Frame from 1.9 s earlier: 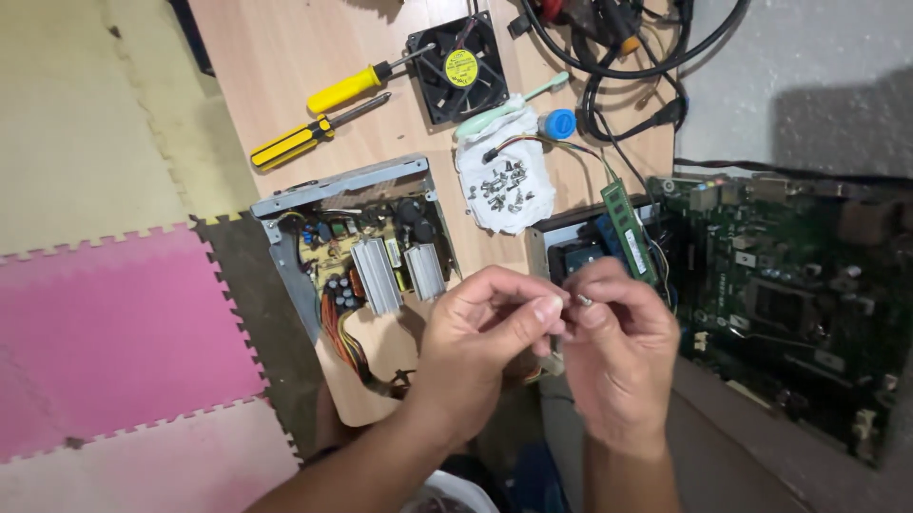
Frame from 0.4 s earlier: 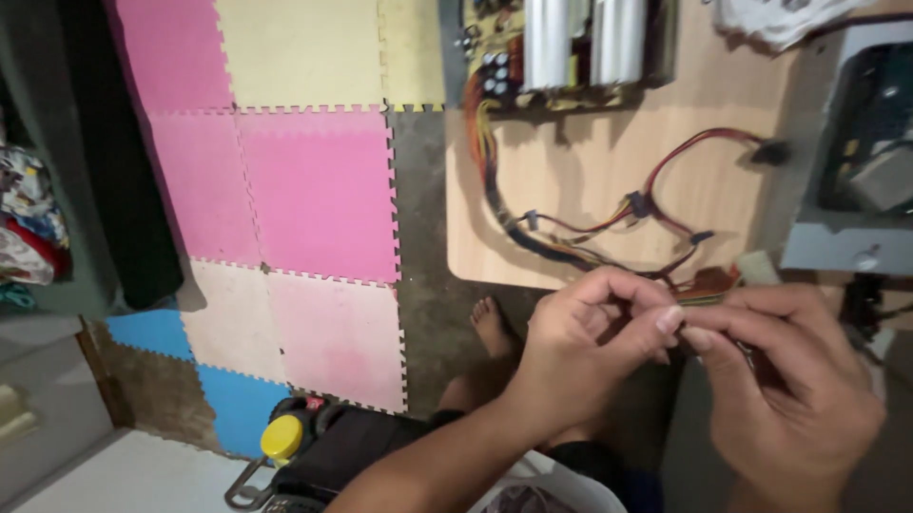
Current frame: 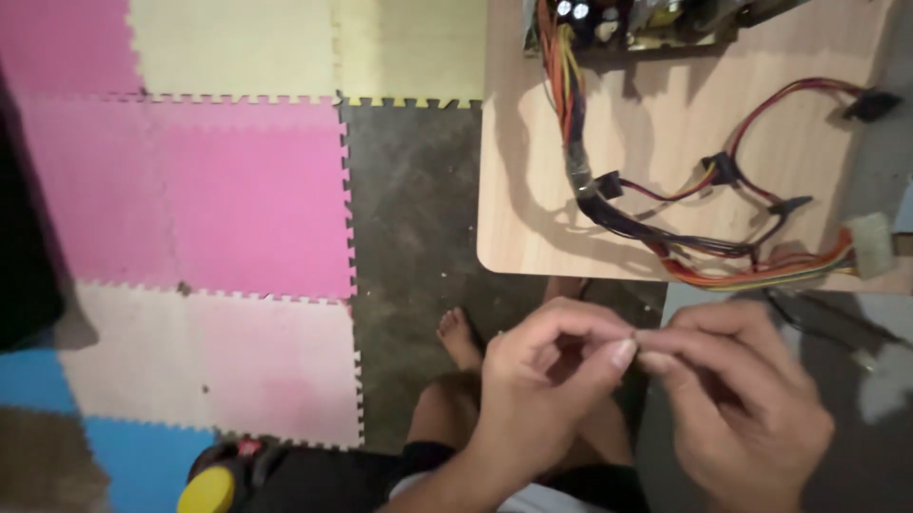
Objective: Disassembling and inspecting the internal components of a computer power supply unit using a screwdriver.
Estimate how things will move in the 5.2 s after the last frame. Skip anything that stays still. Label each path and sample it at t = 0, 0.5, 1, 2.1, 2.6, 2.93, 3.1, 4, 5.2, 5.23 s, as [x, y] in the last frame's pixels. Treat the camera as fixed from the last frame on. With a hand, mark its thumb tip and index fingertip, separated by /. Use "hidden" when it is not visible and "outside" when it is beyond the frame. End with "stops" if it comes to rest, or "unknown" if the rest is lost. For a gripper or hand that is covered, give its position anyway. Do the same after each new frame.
small silver metal screw: [635, 342] [615, 363] [716, 406] outside outside outside outside outside outside outside
left hand: [625, 351]/[626, 334] [605, 370]/[605, 358] [675, 409]/[684, 384] outside unknown
right hand: [650, 346]/[660, 329] [629, 371]/[636, 351] [731, 410]/[761, 398] outside outside outside outside outside outside outside

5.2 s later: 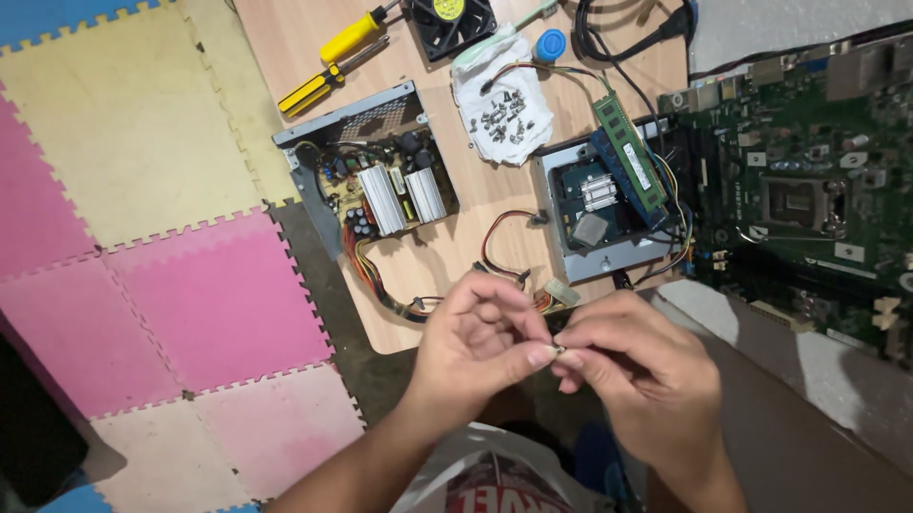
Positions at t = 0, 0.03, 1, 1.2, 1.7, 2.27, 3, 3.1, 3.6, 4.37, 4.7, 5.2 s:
small silver metal screw: [558, 349] [556, 348] [548, 343] [553, 344] [567, 345] [565, 339] [559, 323] [554, 323] [552, 317] [562, 312] stops
left hand: [535, 350]/[514, 298] [534, 351]/[517, 301] [532, 344]/[487, 283] [533, 344]/[490, 290] [541, 349]/[511, 310] [545, 342]/[499, 297] [538, 329]/[492, 306] [535, 326]/[488, 300] [536, 316]/[504, 285] [543, 313]/[503, 286] stops
right hand: [567, 344]/[563, 337] [564, 345]/[560, 337] [562, 350]/[570, 333] [568, 347]/[573, 332] [579, 345]/[581, 333] [581, 340]/[576, 331] [567, 328]/[567, 320] [565, 328]/[568, 319] [574, 325]/[582, 304] [582, 326]/[592, 303] stops

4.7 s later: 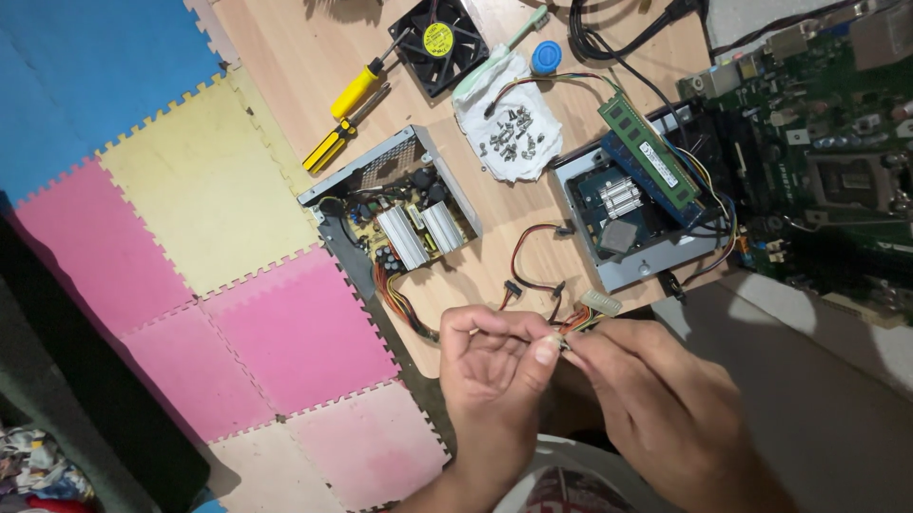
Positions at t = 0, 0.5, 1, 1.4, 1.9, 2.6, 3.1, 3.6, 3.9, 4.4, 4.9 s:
small silver metal screw: [562, 343] [563, 344] [566, 343] [569, 346] [592, 368] [591, 378] [576, 360] [563, 358] [557, 344] [564, 354] [568, 349]
left hand: [547, 347]/[503, 322] [546, 349]/[500, 327] [552, 352]/[507, 336] [545, 355]/[509, 321] [579, 390]/[562, 363] [576, 391]/[574, 377] [557, 378]/[550, 366] [548, 361]/[541, 348] [544, 350]/[536, 339] [555, 366]/[549, 355] [565, 362]/[552, 348]
right hand: [575, 356]/[582, 333] [580, 351]/[586, 331] [579, 344]/[577, 349] [586, 340]/[572, 353] [619, 352]/[597, 372] [601, 368]/[595, 373] [592, 368]/[590, 353] [574, 373]/[575, 353] [571, 358]/[571, 338] [577, 362]/[581, 343] [581, 358]/[584, 343]

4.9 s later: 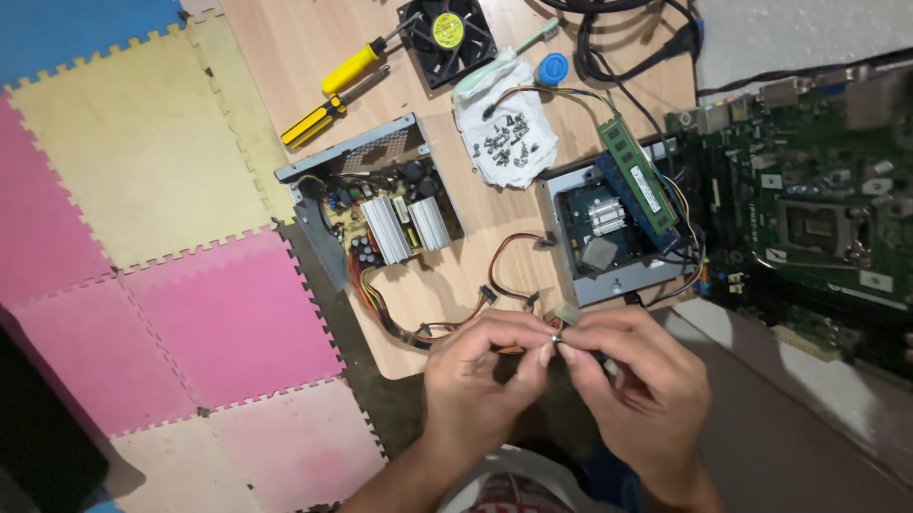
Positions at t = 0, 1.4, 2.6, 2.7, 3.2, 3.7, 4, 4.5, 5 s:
left hand: [549, 353]/[540, 337] [551, 353]/[539, 339] [538, 351]/[525, 337] [539, 351]/[525, 338] [540, 353]/[530, 339] [540, 348]/[527, 336] [536, 346]/[526, 337] [537, 348]/[528, 334] [530, 355]/[522, 334]
right hand: [567, 348]/[574, 333] [567, 341]/[577, 330] [558, 335]/[566, 327] [560, 335]/[566, 326] [556, 331]/[564, 322] [557, 335]/[566, 325] [551, 337]/[563, 322] [551, 334]/[563, 321] [552, 331]/[554, 324]

